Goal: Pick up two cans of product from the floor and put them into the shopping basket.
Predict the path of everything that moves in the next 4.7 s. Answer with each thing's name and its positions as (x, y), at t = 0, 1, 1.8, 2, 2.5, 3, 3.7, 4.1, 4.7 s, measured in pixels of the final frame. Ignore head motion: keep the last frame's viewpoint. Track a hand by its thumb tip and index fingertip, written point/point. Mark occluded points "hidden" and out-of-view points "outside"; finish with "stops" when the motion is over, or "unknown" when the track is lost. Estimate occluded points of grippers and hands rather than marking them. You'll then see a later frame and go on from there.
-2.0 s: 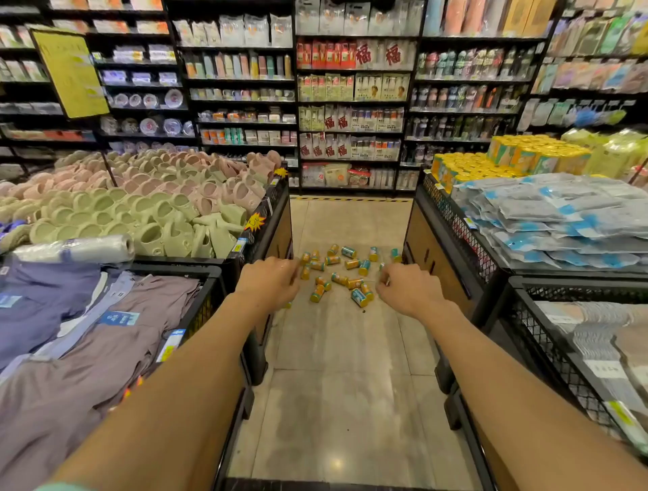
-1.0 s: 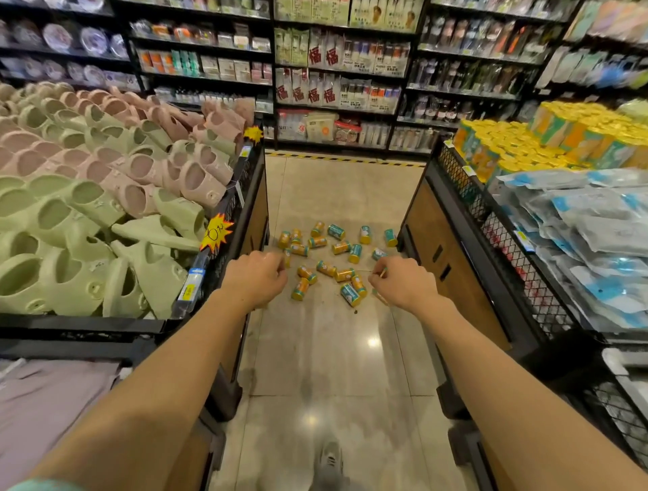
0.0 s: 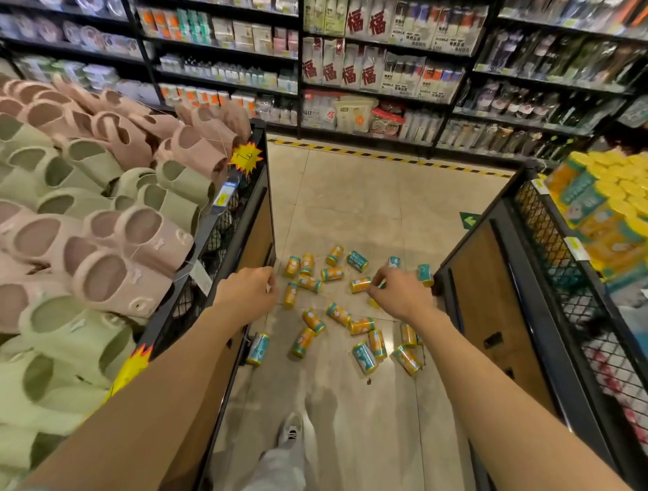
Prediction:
orange can with teal band: (303, 343) (303, 343) (306, 340) (306, 339) (310, 342) (320, 321) (417, 180) (627, 260) hidden
teal can with yellow ends: (364, 357) (364, 357) (364, 356) (365, 356) (363, 354) (362, 332) (495, 223) outside hidden
left hand: (276, 286)/(274, 289) (310, 286)/(306, 287) (313, 343)/(302, 335) (314, 345)/(301, 335) (313, 351)/(306, 336) (323, 332)/(317, 312) (442, 173)/(425, 170) outside unknown
right hand: (368, 285)/(373, 285) (357, 291)/(361, 293) (357, 350)/(368, 347) (355, 355)/(370, 345) (353, 358)/(368, 346) (348, 333)/(366, 321) (481, 204)/(482, 206) outside unknown

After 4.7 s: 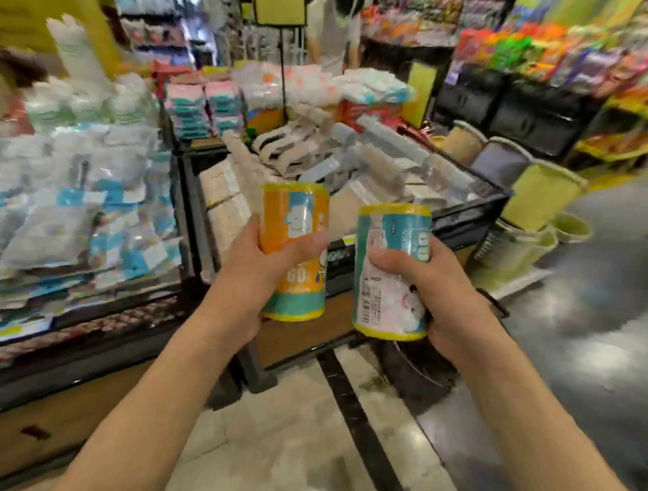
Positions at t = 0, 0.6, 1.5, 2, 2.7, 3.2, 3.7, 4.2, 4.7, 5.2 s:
orange can with teal band: (295, 251) (543, 213) (646, 222) (523, 225) (434, 318) (403, 353) (394, 356) (397, 352) (403, 353) (403, 353)
teal can with yellow ends: (392, 271) outside outside (569, 221) (453, 309) (425, 346) (412, 352) (407, 349) (417, 342) (417, 342)
left hand: (331, 241)/(304, 213) (585, 216)/(565, 193) outside/(640, 206) (542, 213)/(510, 217) (441, 307)/(425, 313) (407, 345)/(396, 352) (401, 351)/(387, 358) (396, 344)/(392, 351) (417, 322)/(409, 322) (427, 299)/(412, 303)
right hand: (371, 259)/(370, 238) outside/(643, 244) outside (564, 215)/(547, 215) (446, 307)/(442, 306) (417, 345)/(420, 341) (403, 352)/(407, 350) (404, 345)/(405, 345) (423, 323)/(418, 321) (439, 269)/(430, 269)

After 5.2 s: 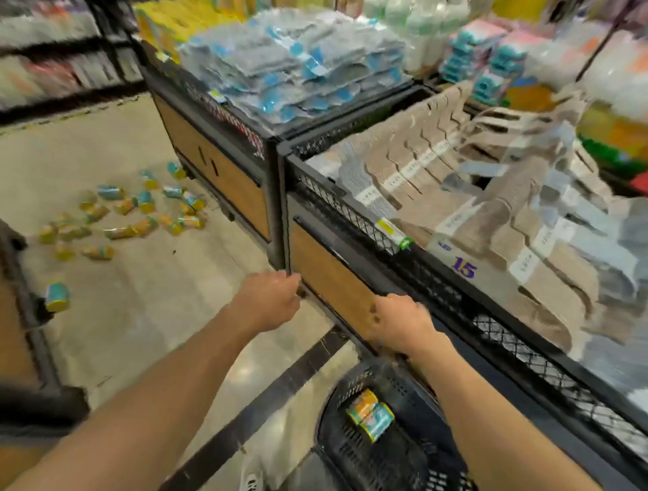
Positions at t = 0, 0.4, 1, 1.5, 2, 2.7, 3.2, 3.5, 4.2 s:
left hand: (299, 292)/(292, 282) (85, 207)/(79, 203) outside outside outside outside (20, 246)/(11, 249) (54, 281)/(40, 287) (65, 287)/(44, 288)
right hand: (372, 317)/(375, 311) (179, 205)/(191, 208) (12, 143)/(24, 145) (11, 114)/(22, 118) outside outside (49, 218)/(56, 217) (77, 246)/(82, 243) (86, 261)/(83, 253)

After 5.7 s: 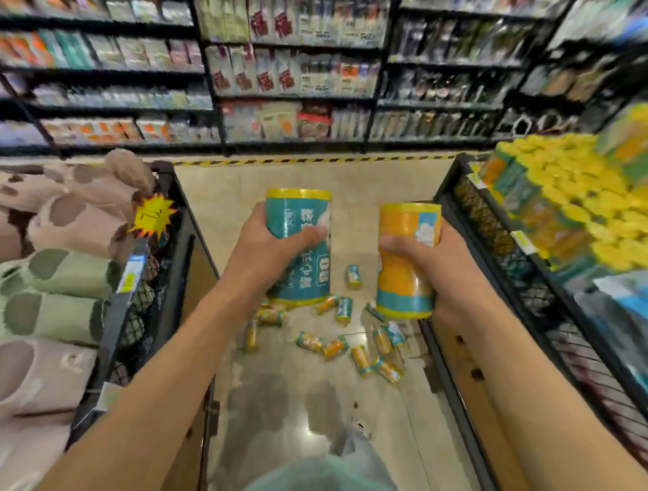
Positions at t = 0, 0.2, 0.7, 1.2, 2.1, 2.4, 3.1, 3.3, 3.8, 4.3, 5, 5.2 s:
teal can with yellow ends: (299, 246) (371, 281) outside hidden hidden hidden hidden hidden outside outside outside outside
orange can with teal band: (408, 260) (502, 343) hidden hidden hidden hidden hidden hidden hidden outside outside outside
left hand: (326, 232)/(298, 214) (412, 278)/(382, 245) unknown
right hand: (377, 246)/(393, 227) (464, 306)/(482, 291) unknown

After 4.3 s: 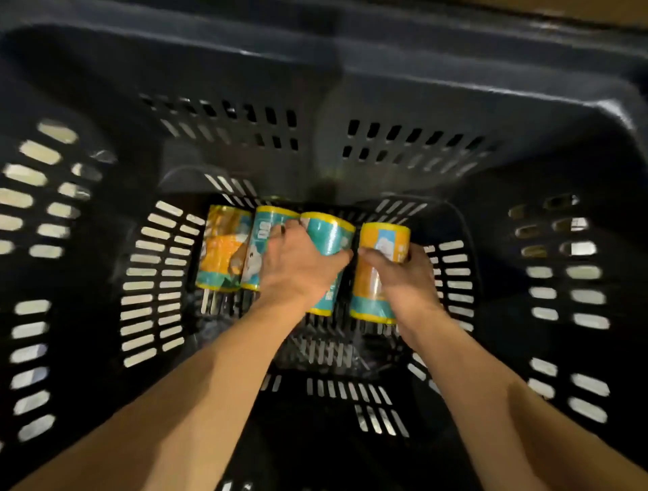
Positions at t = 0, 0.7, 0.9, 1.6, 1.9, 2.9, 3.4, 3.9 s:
orange can with teal band: (380, 272) (370, 273) (378, 298) (378, 298) (378, 298) hidden hidden hidden
left hand: (354, 245)/(304, 232) (336, 242)/(305, 217) (329, 257)/(313, 231) unknown
right hand: (357, 243)/(382, 244) (358, 239)/(372, 234) (368, 236)/(382, 218) unknown

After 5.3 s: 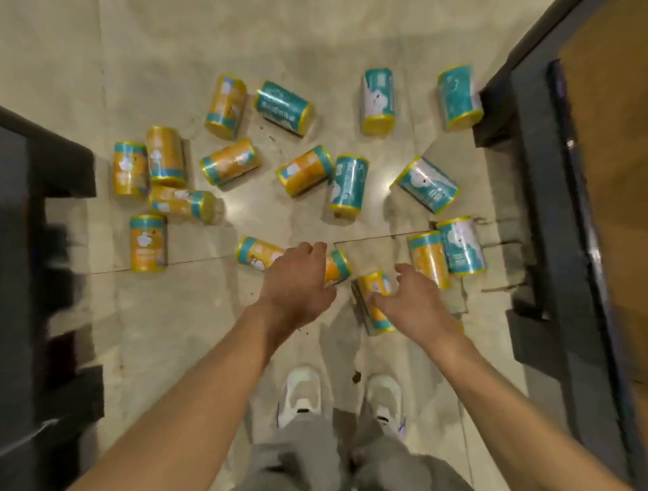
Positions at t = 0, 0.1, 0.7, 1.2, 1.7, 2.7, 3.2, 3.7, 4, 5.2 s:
orange can with teal band: (328, 270) (328, 270) (331, 266) (324, 312) hidden hidden hidden hidden hidden hidden
orange can with teal band: (377, 302) (377, 302) (375, 292) (431, 322) hidden hidden hidden hidden hidden hidden
left hand: (334, 284)/(321, 248) (337, 287)/(325, 252) (342, 279)/(328, 253) (367, 317)/(336, 284) unknown
right hand: (368, 294)/(393, 278) (357, 294)/(382, 281) (357, 289)/(383, 276) (403, 311)/(417, 286) unknown

